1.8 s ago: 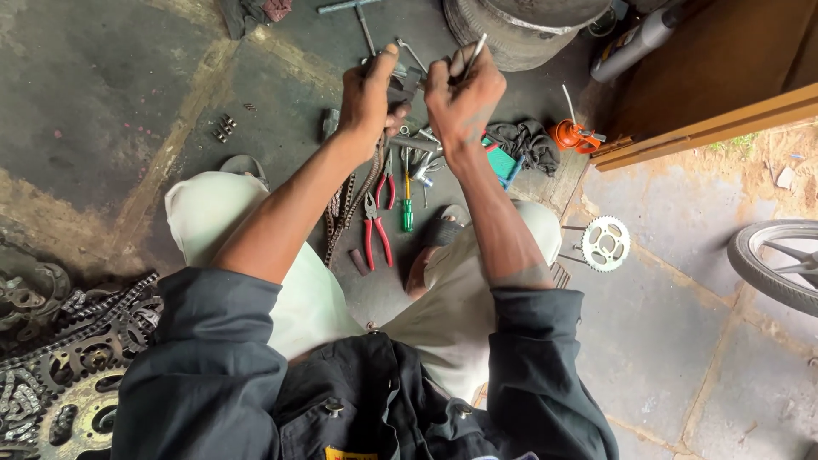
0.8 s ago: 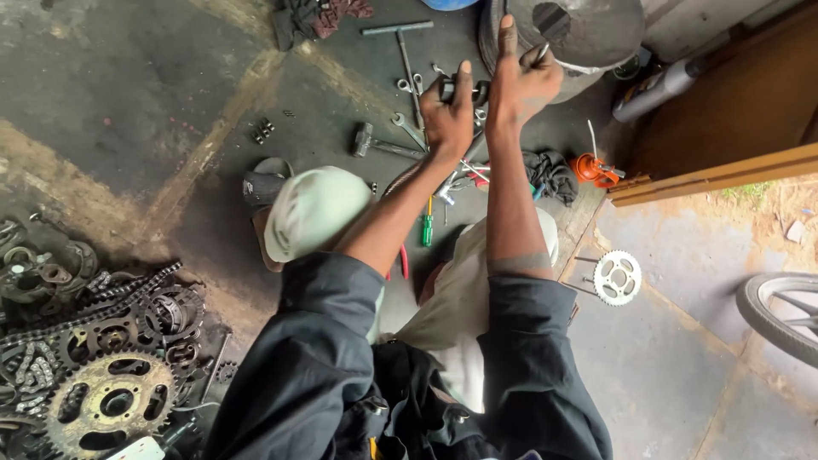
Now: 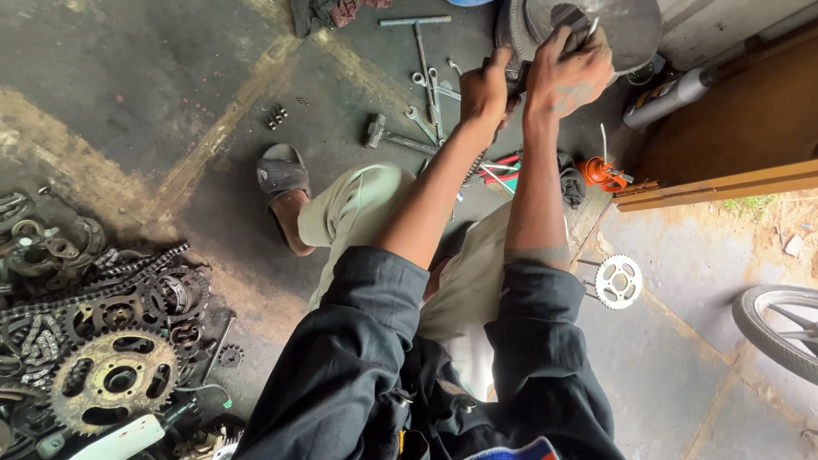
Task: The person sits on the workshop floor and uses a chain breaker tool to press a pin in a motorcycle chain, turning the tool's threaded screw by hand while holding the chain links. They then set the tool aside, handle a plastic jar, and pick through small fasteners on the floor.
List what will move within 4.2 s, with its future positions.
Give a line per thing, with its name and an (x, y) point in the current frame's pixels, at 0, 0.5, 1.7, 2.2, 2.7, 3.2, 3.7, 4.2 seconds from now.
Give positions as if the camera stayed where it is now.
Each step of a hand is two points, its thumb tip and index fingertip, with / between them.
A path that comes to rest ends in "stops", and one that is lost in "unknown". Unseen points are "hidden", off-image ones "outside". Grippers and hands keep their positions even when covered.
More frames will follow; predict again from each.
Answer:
metal chain breaker tool: (516, 80) (501, 97) (488, 129) (478, 114) (480, 110) (485, 106) (492, 91) (490, 112)
motorcycle roller chain: (479, 162) (396, 200) (383, 208) (433, 138) (444, 101) (447, 99) (455, 87) (443, 95)
left hand: (505, 43)/(512, 83) (491, 60)/(482, 102) (472, 96)/(465, 125) (456, 74)/(455, 111) (497, 133)/(475, 111) (500, 124)/(473, 106) (517, 110)/(466, 80) (488, 128)/(440, 73)
right hand: (563, 28)/(579, 37) (503, 100)/(533, 102) (542, 162)/(521, 125) (515, 149)/(522, 111) (504, 150)/(524, 99) (546, 141)/(523, 101) (557, 111)/(517, 93) (517, 141)/(540, 107)

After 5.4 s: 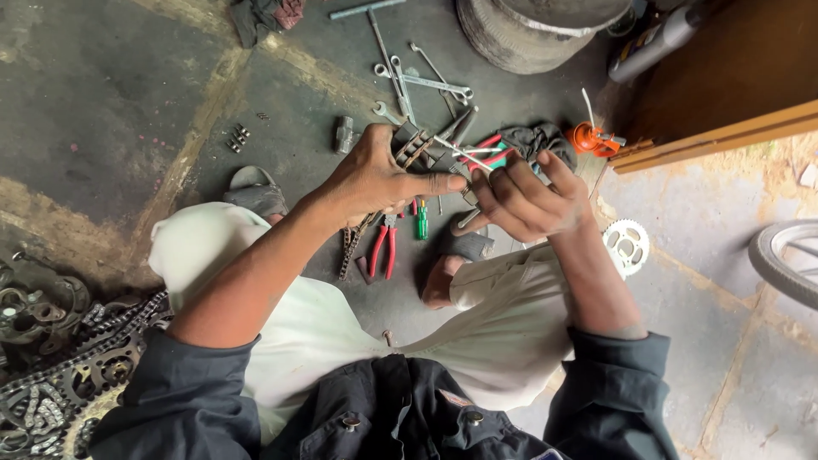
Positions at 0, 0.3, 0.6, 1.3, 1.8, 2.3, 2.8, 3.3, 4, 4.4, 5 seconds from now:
metal chain breaker tool: (444, 162) (445, 178) (453, 187) (434, 178) (439, 195) (436, 199) (448, 203) (440, 170) (430, 197) (422, 194) (414, 176)
motorcycle roller chain: (409, 152) (411, 170) (420, 176) (399, 171) (404, 187) (401, 192) (410, 197) (399, 174) (394, 187) (387, 185) (377, 172)
left hand: (457, 188)/(421, 152) (448, 202)/(421, 174) (447, 197)/(435, 183) (433, 193)/(417, 184) (436, 208)/(428, 204) (439, 222)/(423, 207) (448, 223)/(432, 196) (441, 191)/(429, 179) (424, 214)/(412, 199) (420, 213)/(408, 184) (417, 196)/(404, 166)
right hand: (461, 222)/(477, 175) (464, 230)/(470, 175) (500, 189)/(484, 176) (465, 176)/(456, 172) (483, 197)/(488, 201) (478, 206)/(493, 209) (500, 204)/(508, 211) (476, 168)/(494, 179) (463, 211)/(460, 204) (466, 199)/(470, 200) (448, 212)/(452, 178)

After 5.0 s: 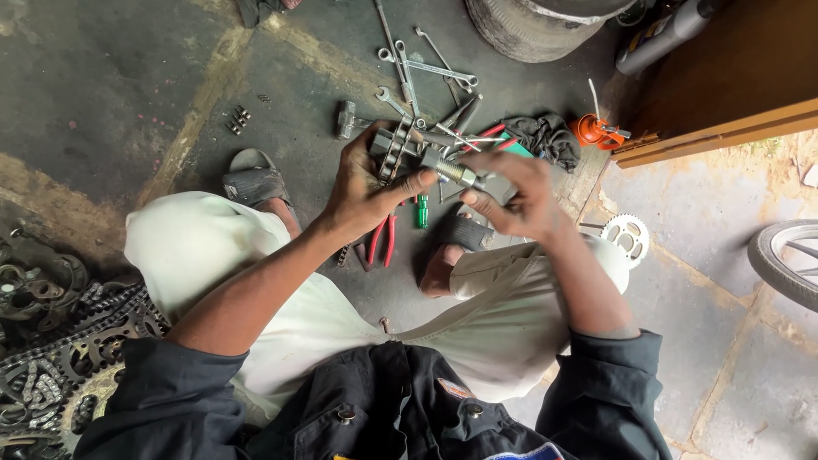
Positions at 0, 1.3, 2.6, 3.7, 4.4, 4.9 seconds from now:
metal chain breaker tool: (431, 160) (415, 201) (417, 216) (398, 223) (410, 232) (404, 234)
motorcycle roller chain: (394, 153) (340, 199) (343, 197) (336, 259) (343, 201) (341, 199)
left hand: (434, 180)/(421, 149) (428, 162)/(414, 151) (446, 168)/(433, 178) (440, 171)/(408, 174) (459, 172)/(430, 181) (457, 182)/(432, 182)
right hand: (464, 198)/(469, 164) (432, 231)/(447, 215) (439, 243)/(419, 236) (427, 256)/(432, 223) (440, 248)/(436, 240) (417, 282)/(427, 287)

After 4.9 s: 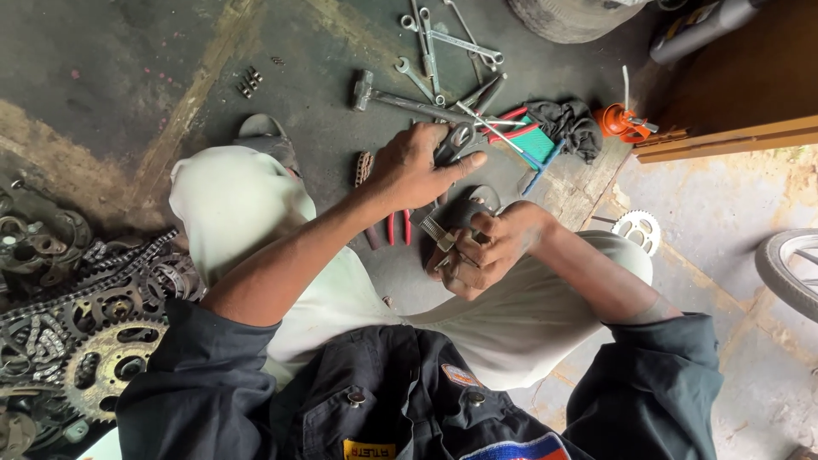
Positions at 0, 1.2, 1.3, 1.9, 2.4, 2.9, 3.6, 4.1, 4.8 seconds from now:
metal chain breaker tool: (426, 212) (441, 195) (439, 196) (431, 201) (430, 203) (421, 192) (430, 198) (431, 193) (432, 189)
motorcycle roller chain: (363, 171) (370, 220) (369, 221) (362, 173) (357, 230) (372, 207) (377, 215) (376, 214) (386, 213)
left hand: (485, 161)/(458, 161) (485, 149)/(474, 145) (485, 149)/(474, 148) (477, 139)/(444, 159) (476, 143)/(457, 164) (459, 127)/(441, 151) (480, 144)/(444, 150) (480, 129)/(455, 148) (477, 123)/(440, 132)
right hand: (435, 263)/(446, 268) (483, 199)/(497, 196) (477, 205)/(496, 198) (470, 203)/(482, 200) (458, 228)/(449, 231) (458, 217)/(463, 225) (468, 221)/(464, 199) (477, 193)/(490, 194) (477, 189)/(491, 190)

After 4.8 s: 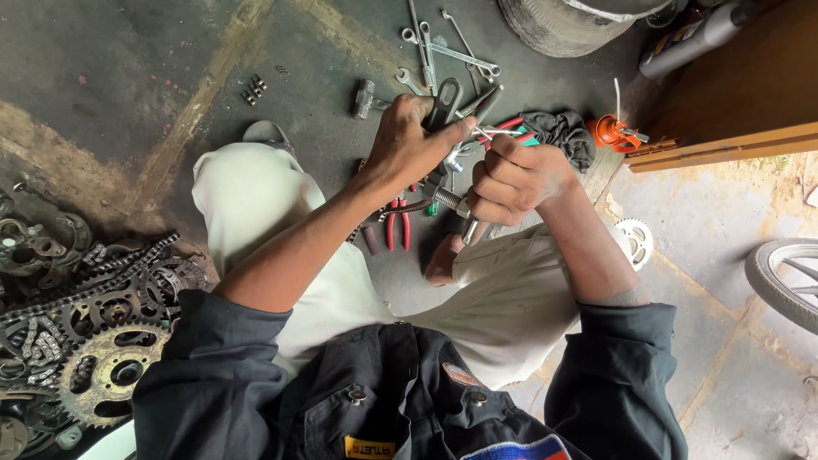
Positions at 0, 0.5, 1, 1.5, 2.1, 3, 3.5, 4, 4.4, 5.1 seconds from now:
metal chain breaker tool: (431, 187) (431, 185) (436, 179) (437, 166) (430, 199) (422, 187) (432, 193) (431, 187) (483, 170) (502, 134)
motorcycle roller chain: (385, 211) (388, 211) (392, 210) (389, 204) (386, 217) (399, 193) (418, 200) (435, 208) (449, 214) (464, 131)
left hand: (475, 122)/(439, 131) (477, 119)/(444, 139) (460, 131)/(430, 111) (454, 122)/(438, 118) (485, 112)/(448, 140) (459, 104)/(452, 109) (463, 106)/(452, 110) (483, 118)/(471, 117) (486, 128)/(490, 136) (494, 156)/(481, 129)
right hand: (475, 186)/(489, 188) (475, 183)/(488, 184) (477, 173)/(493, 175) (481, 178)/(494, 179) (472, 199)/(485, 204) (459, 178)/(475, 180) (453, 183)/(472, 179) (471, 193)/(478, 192) (551, 177)/(532, 176) (586, 154)/(543, 196)

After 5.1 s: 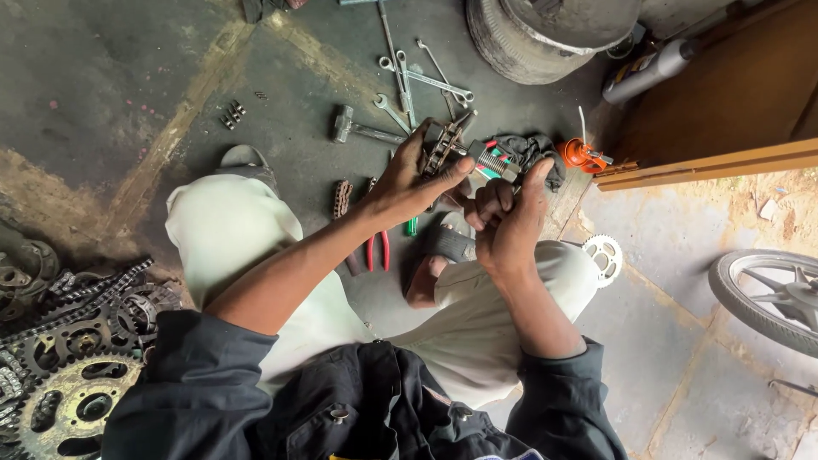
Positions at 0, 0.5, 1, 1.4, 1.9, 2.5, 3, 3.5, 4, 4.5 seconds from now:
metal chain breaker tool: (477, 152) (456, 134) (457, 136) (457, 141) (475, 169) (456, 154) (470, 168) (476, 192) (469, 186) (461, 174)
motorcycle roller chain: (441, 149) (414, 134) (415, 135) (416, 139) (437, 161) (419, 146) (433, 160) (439, 183) (435, 175) (426, 164)
left hand: (469, 173)/(457, 148) (448, 144)/(431, 125) (450, 144)/(432, 135) (450, 150)/(430, 154) (468, 181)/(443, 172) (451, 165)/(429, 160) (461, 183)/(444, 188) (462, 211)/(451, 213) (463, 205)/(439, 208) (459, 189)/(436, 191)
right hand: (554, 170)/(517, 210) (477, 193)/(539, 119) (468, 206)/(510, 132) (467, 202)/(497, 155) (496, 177)/(476, 192) (467, 187)/(459, 174) (494, 183)/(473, 195) (505, 201)/(489, 204) (483, 218)/(465, 217) (484, 208)/(470, 207)

